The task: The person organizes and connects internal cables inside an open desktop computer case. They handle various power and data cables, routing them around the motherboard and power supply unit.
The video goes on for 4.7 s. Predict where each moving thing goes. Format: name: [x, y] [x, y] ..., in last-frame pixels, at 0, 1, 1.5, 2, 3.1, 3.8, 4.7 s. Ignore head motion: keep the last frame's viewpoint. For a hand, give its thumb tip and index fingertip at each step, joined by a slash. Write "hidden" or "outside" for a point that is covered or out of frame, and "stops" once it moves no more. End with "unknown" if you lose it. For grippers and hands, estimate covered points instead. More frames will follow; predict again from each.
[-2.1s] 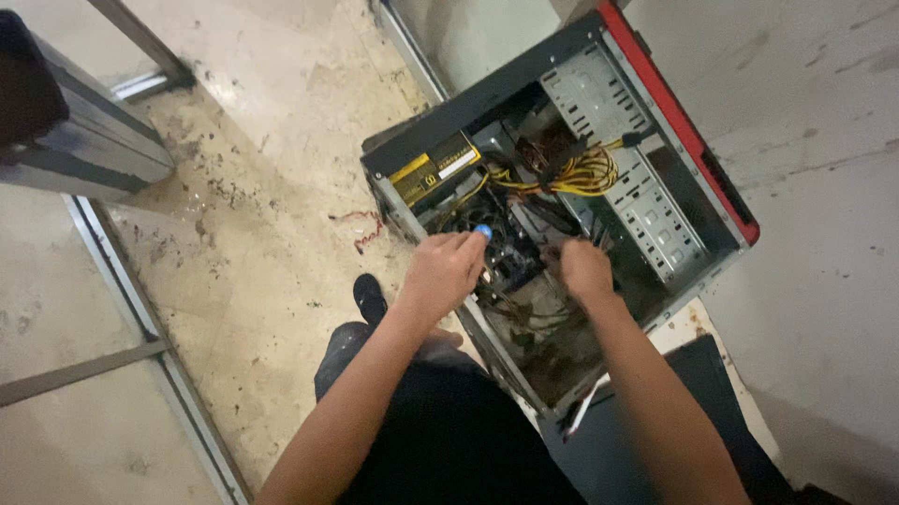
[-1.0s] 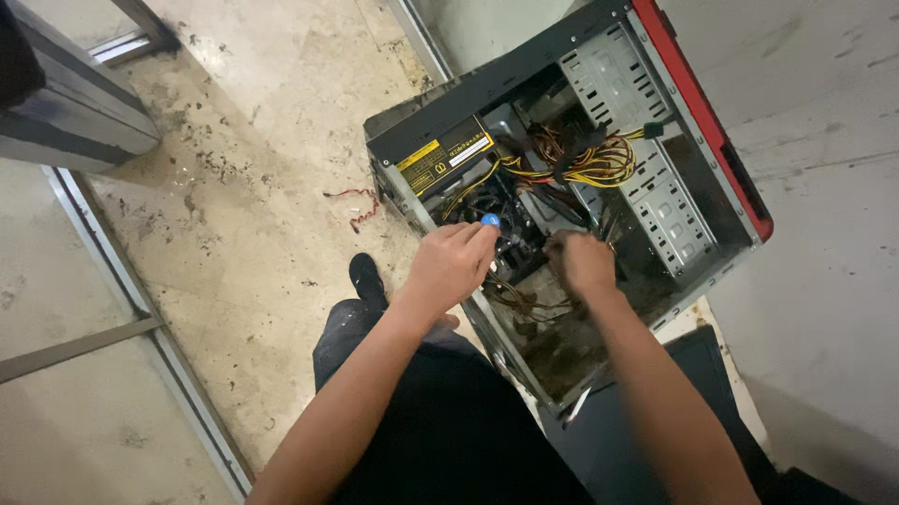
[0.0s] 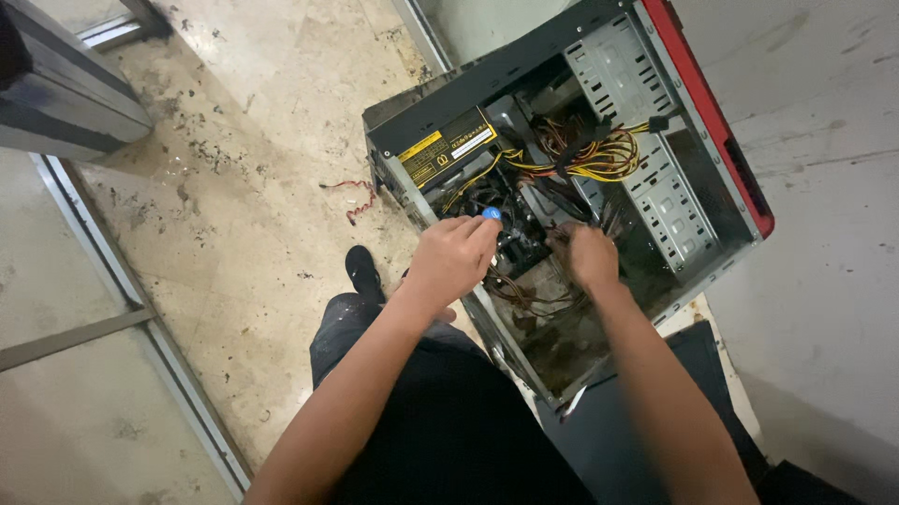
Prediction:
thin wires with small connectors: [556, 234] [555, 238] [554, 239] [553, 239] [557, 237] [555, 238] [575, 237]

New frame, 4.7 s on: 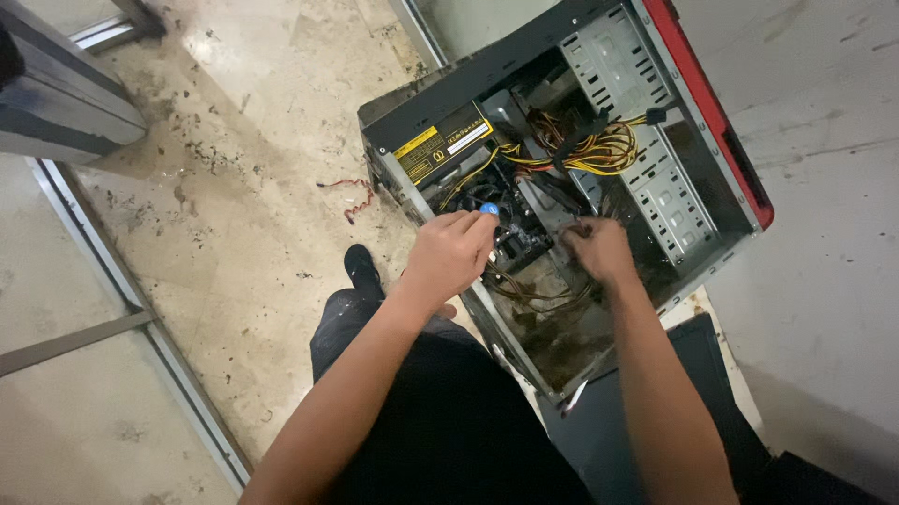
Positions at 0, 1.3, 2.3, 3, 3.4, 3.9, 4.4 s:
thin wires with small connectors: [573, 230] [553, 232] [571, 223] [554, 228] [551, 229] [551, 227] [578, 230]

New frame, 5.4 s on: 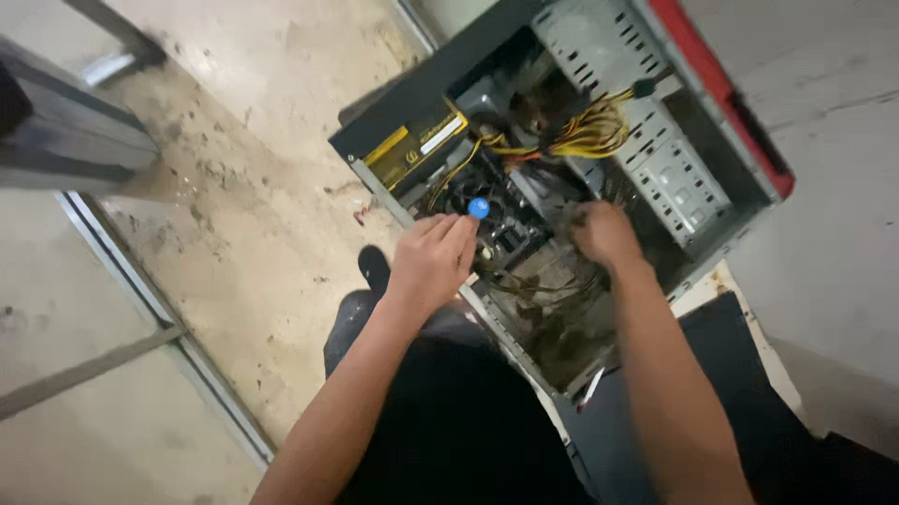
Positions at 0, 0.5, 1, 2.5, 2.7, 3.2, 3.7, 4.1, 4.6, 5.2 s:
thin wires with small connectors: [575, 216] [564, 224] [548, 230] [599, 227] [588, 224] [566, 223] [565, 228] [565, 229] [570, 227] [573, 233]
left hand: [476, 231]/[472, 231] [481, 234]/[472, 242] [481, 235]/[473, 243] [588, 248]/[589, 241] [578, 242]/[574, 236] [566, 229]/[565, 236] [559, 216]/[555, 208] [558, 211]/[556, 207] [557, 211]/[556, 215] [560, 222]/[558, 218]
right hand: [574, 233]/[574, 220] [555, 235]/[560, 224] [554, 233]/[552, 240] [627, 216]/[611, 241] [611, 216]/[598, 239] [567, 233]/[574, 210] [570, 240]/[571, 237] [573, 240]/[572, 234] [586, 230]/[578, 230] [594, 231]/[592, 226]

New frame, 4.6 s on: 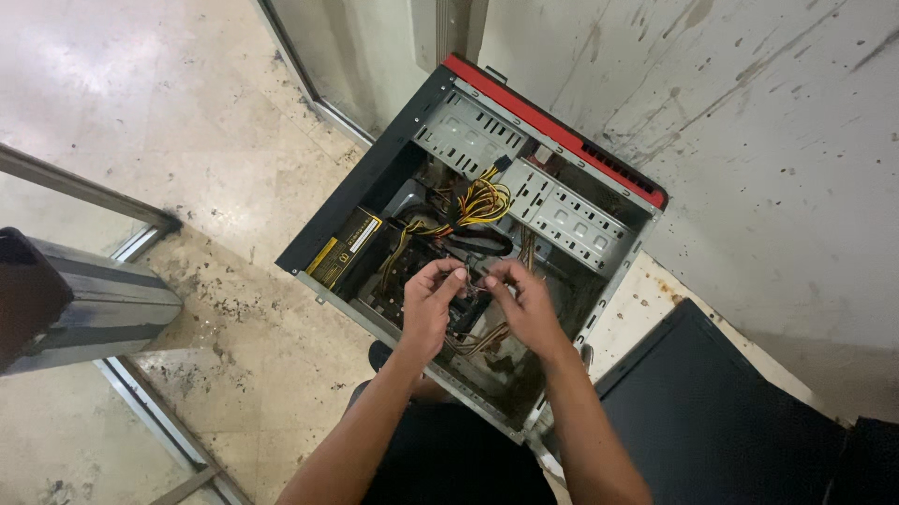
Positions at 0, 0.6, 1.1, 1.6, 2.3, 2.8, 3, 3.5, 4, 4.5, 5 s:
left hand: [462, 268]/[466, 271] [469, 276]/[469, 273] [475, 280]/[477, 268] [476, 280]/[475, 277] [472, 283]/[473, 278] stops
right hand: [486, 277]/[482, 279] [494, 276]/[492, 273] [489, 289]/[501, 289] [486, 290]/[501, 292] stops

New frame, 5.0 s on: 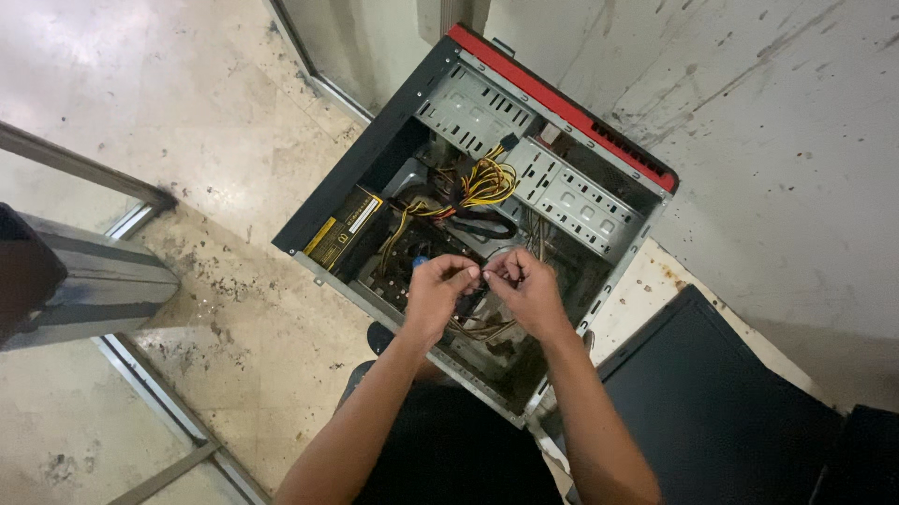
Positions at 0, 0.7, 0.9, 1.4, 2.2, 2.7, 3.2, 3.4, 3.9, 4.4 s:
thin wires with small connectors: [482, 271] [480, 265] [479, 268] [480, 267] [475, 275] [478, 271] [496, 271] [501, 260] [496, 264] [495, 266]
left hand: [475, 271]/[477, 268] [469, 269]/[471, 269] [470, 268]/[472, 264] [474, 268]/[476, 263] [476, 273]/[478, 271] [476, 273]/[474, 269] [490, 362]/[481, 367] [488, 367]/[476, 373] [488, 366]/[477, 370] [489, 359]/[479, 368]
right hand: [488, 271]/[511, 277] [500, 256]/[484, 259] [479, 274]/[479, 268] [480, 272]/[482, 271] [480, 284]/[478, 282] [476, 275]/[477, 278] [494, 271]/[497, 271] [509, 261]/[518, 274] [497, 266]/[505, 275] [503, 267]/[512, 275]

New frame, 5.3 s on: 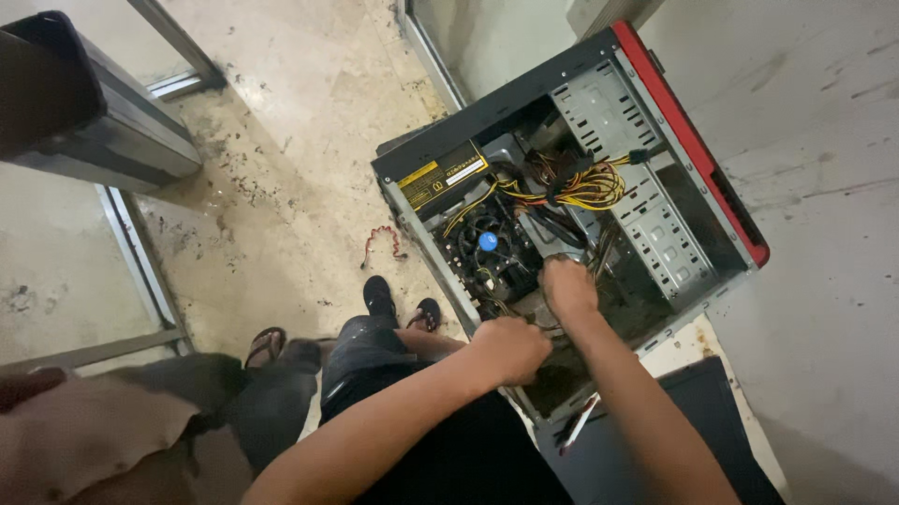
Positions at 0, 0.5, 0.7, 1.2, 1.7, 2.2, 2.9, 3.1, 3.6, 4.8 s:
left hand: [530, 360]/[518, 361] [532, 363]/[526, 365] [533, 320]/[538, 314] [413, 144]/[411, 140] [405, 147]/[413, 145] [406, 149]/[413, 146] stops

